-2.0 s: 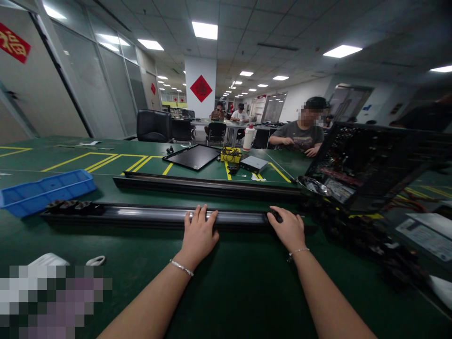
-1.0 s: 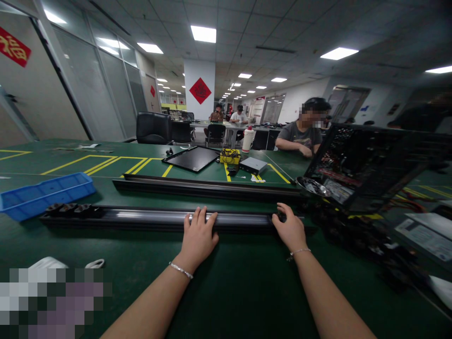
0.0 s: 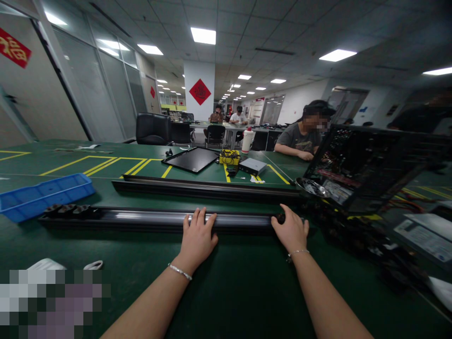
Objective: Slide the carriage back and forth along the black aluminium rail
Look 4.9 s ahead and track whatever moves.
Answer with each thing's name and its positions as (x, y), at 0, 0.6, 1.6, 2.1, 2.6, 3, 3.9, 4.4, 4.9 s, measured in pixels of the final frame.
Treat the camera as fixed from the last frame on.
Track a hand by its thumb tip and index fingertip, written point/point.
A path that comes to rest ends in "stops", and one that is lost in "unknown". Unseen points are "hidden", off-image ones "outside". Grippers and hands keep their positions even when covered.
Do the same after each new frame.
black wheeled carriage: (281, 218) (285, 217) (289, 217) (293, 217) (294, 217) (297, 217) (305, 217) (317, 218) (332, 221)
right hand: (275, 217)/(281, 206) (282, 217)/(286, 206) (285, 217)/(289, 206) (288, 218)/(292, 209) (289, 218)/(292, 210) (291, 219)/(296, 208) (298, 218)/(308, 211) (307, 219)/(322, 217) (323, 218)/(338, 215)

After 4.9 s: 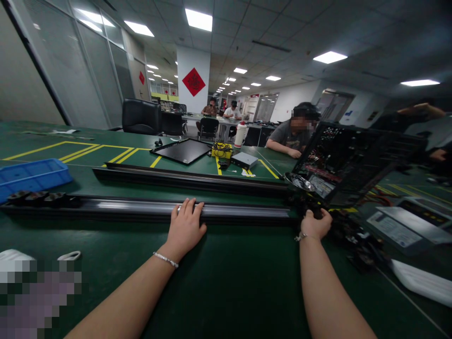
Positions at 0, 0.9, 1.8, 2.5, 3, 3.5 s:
black wheeled carriage: (56, 198) (56, 198) (57, 201) (64, 200) (72, 201) (78, 201)
left hand: (202, 222)/(203, 205) (204, 216)/(200, 200) (65, 203)/(62, 191) (72, 201)/(68, 198) (88, 198)/(75, 196) (90, 200)/(79, 191)
right hand: (308, 210)/(321, 207) (248, 208)/(243, 201) stops

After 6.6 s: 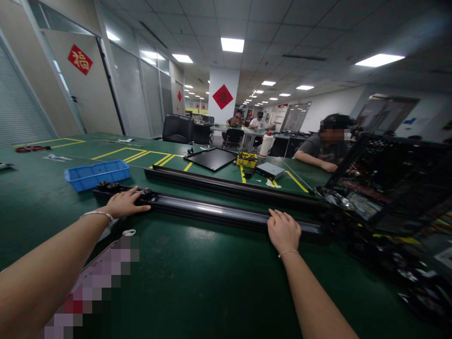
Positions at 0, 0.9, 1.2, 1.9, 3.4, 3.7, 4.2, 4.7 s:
black wheeled carriage: (148, 195) (149, 195) (151, 194) (151, 195) (158, 196) (159, 196) (161, 196) (164, 197)
left hand: (150, 206)/(142, 192) (152, 208)/(144, 193) (152, 208)/(146, 192) (152, 209)/(151, 193) (160, 211)/(158, 194) (161, 214)/(157, 192) (162, 213)/(160, 193) (164, 214)/(163, 193)

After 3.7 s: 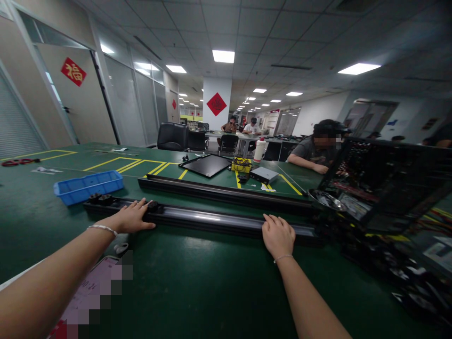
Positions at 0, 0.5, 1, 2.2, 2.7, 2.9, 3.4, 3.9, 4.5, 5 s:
black wheeled carriage: (153, 206) (155, 206) (158, 207) (160, 207) (162, 207) (162, 207) (162, 207) (164, 207) stops

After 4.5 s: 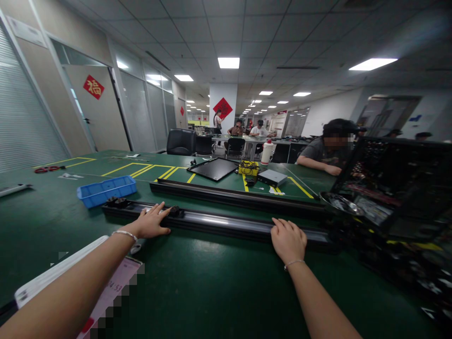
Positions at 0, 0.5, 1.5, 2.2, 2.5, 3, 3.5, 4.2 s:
black wheeled carriage: (176, 212) (176, 212) (176, 212) (183, 212) (182, 212) (183, 212) (185, 214) (187, 214)
left hand: (169, 231)/(171, 208) (168, 231)/(170, 209) (170, 229)/(174, 209) (175, 231)/(178, 209) (176, 232)/(178, 210) (182, 230)/(180, 209) (191, 222)/(182, 210) (192, 217)/(182, 208)

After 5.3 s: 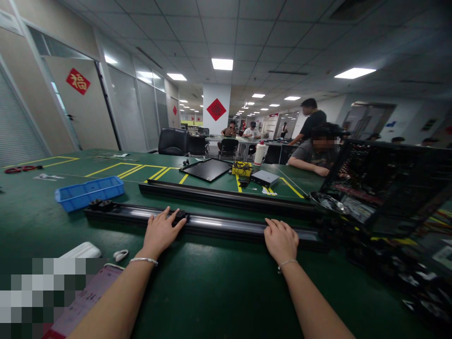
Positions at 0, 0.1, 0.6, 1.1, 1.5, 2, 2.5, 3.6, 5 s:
black wheeled carriage: (181, 217) (182, 217) (182, 217) (183, 217) (185, 217) (186, 217) (187, 217) (191, 219) (194, 219)
left hand: (184, 220)/(177, 211) (184, 221)/(178, 211) (185, 221)/(178, 211) (186, 222)/(180, 211) (185, 221)/(182, 212) (185, 222)/(184, 214) (189, 223)/(184, 214) (192, 225)/(188, 214) (196, 227)/(192, 214)

